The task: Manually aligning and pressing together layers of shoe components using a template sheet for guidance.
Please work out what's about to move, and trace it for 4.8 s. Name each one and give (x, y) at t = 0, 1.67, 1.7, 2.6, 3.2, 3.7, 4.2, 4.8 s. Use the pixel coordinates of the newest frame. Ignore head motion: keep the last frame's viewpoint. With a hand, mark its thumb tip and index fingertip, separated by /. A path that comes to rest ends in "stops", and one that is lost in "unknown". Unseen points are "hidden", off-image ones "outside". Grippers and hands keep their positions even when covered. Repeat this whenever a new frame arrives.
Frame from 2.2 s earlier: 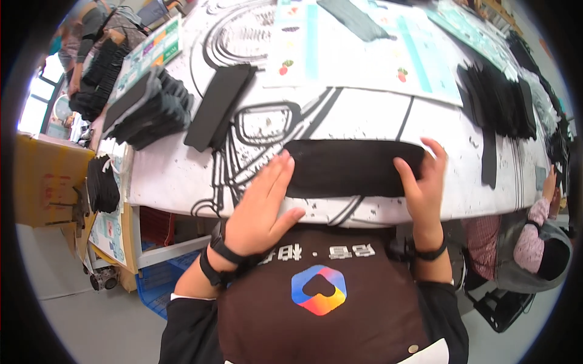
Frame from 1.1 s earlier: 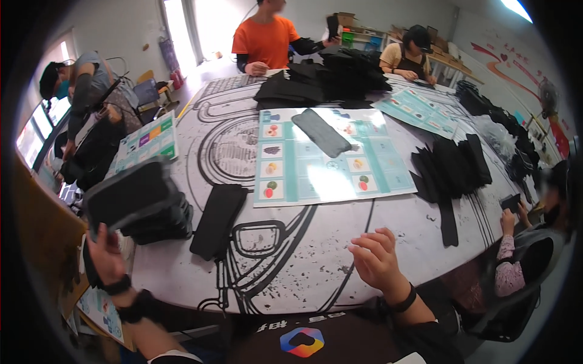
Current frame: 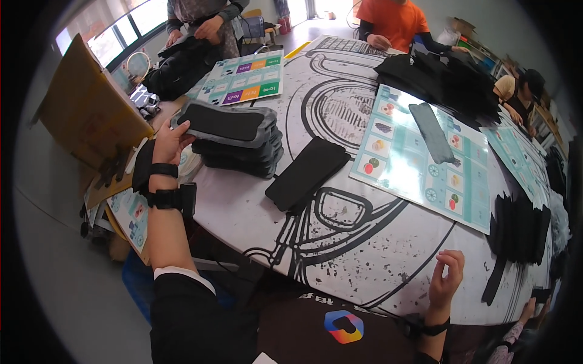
left hand: (186, 121)/(185, 115) outside outside (329, 173)/(337, 163) (344, 191)/(352, 182) (348, 191)/(355, 183) (349, 196)/(354, 186) (342, 195)/(350, 183)
right hand: (442, 261)/(441, 259) (440, 258)/(438, 257) (440, 258)/(439, 256) (435, 324)/(426, 333) outside (502, 252)/(500, 266) (460, 234)/(459, 231) (460, 235)/(454, 233)

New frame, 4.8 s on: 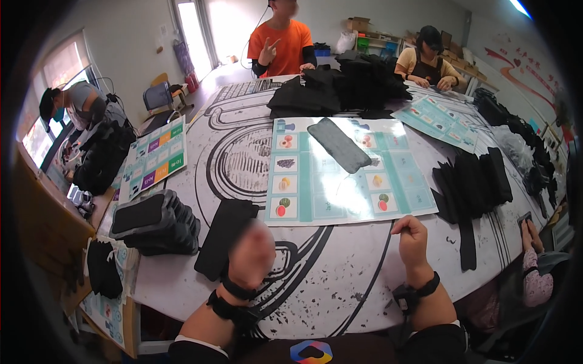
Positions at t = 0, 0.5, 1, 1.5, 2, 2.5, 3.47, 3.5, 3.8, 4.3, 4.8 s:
left hand: (259, 247)/(264, 233) (261, 248)/(266, 232) (260, 250)/(260, 227) (265, 253)/(263, 232) (269, 247)/(270, 232) (273, 242)/(273, 235) (250, 237)/(257, 218) (240, 233)/(250, 213) (88, 219)/(47, 215) (225, 261)/(187, 200) (291, 252)/(287, 222)
right hand: (403, 229)/(396, 231) (398, 229)/(391, 220) (416, 110)/(421, 70) (391, 90)/(409, 76) (394, 140)/(403, 92) (392, 214)/(392, 210) (398, 123)/(393, 75) (393, 129)/(387, 79) (425, 139)/(429, 92) (422, 127)/(435, 85) (411, 107)/(421, 77)

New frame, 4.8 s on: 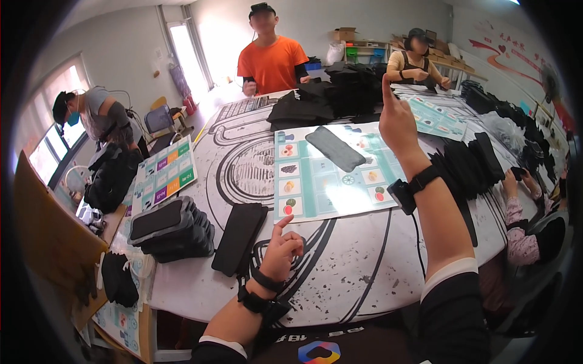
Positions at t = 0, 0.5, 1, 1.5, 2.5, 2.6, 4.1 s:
left hand: (298, 244)/(293, 219) (298, 244)/(293, 222) (291, 246)/(288, 223) (293, 240)/(288, 222) (285, 247)/(286, 225) (289, 244)/(290, 223) (288, 230)/(294, 220)
right hand: (389, 105)/(390, 77) (392, 180)/(397, 142) (397, 201)/(400, 176) (386, 210)/(379, 205) (459, 186)/(370, 279) (446, 196)/(368, 276) (549, 269)/(556, 184)

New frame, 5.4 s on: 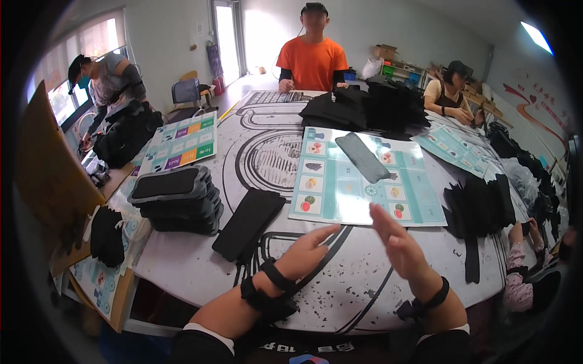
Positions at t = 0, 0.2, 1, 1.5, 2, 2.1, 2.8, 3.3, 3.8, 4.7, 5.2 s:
left hand: (326, 251)/(339, 230) (308, 231)/(311, 220) (295, 239)/(303, 220) (298, 242)/(305, 220) (310, 237)/(313, 221) (310, 237)/(314, 221) (310, 233)/(308, 212) (311, 234)/(310, 213) (315, 235)/(315, 214) stops
right hand: (390, 239)/(375, 207) (396, 226)/(393, 210) (389, 237)/(383, 233) (401, 221)/(397, 219) (392, 190)/(389, 180) (389, 186)/(389, 176) (389, 177)/(392, 176) (389, 178)/(391, 176) (393, 186)/(395, 179) (393, 174)/(397, 174) (396, 174)/(401, 175)

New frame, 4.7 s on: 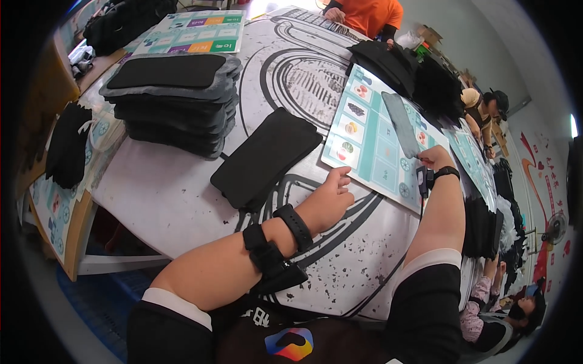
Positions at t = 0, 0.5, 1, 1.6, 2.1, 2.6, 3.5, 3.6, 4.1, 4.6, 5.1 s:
grey fabric piece: (401, 125) (401, 125) (401, 125) (401, 125) (401, 125) (401, 125) (401, 125) (401, 125) (406, 125) (421, 127) (402, 212)
right hand: (418, 156)/(421, 157) (419, 157)/(424, 161) (420, 155)/(421, 160) (417, 155)/(418, 161) (418, 155)/(421, 155) (419, 155)/(420, 158) (419, 154)/(422, 162) (417, 153)/(421, 161) (424, 151)/(425, 155) (441, 137)/(436, 133) (455, 203)/(449, 207)

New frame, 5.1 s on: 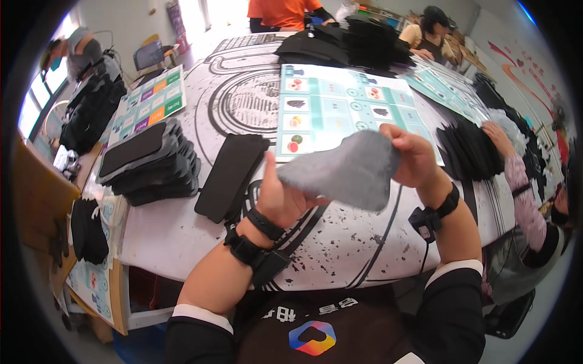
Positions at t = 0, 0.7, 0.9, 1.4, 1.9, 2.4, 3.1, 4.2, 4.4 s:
grey fabric piece: (346, 170) (364, 220) stops
teal laminated sheet with fruit pictures: (351, 115) (351, 115) (351, 115) (356, 121) outside (102, 115) (107, 113) stops
teal laminated sheet with fruit pictures: (446, 90) (446, 90) (446, 90) (446, 90) (446, 90) (446, 90) (446, 90) (104, 87) (108, 43)
left hand: (268, 150)/(316, 154) (292, 170)/(290, 161) (293, 133)/(283, 121) (294, 114)/(291, 116) (125, 17)/(130, 14) (57, 120)/(67, 127) (338, 146)/(316, 149) unknown
right hand: (397, 136)/(392, 143) (397, 192)/(399, 196) (401, 193)/(402, 201) (396, 190)/(395, 199) (400, 191)/(400, 199) (395, 191)/(397, 198) (396, 193)/(391, 193) (393, 187)/(391, 193) (399, 187)/(396, 194)

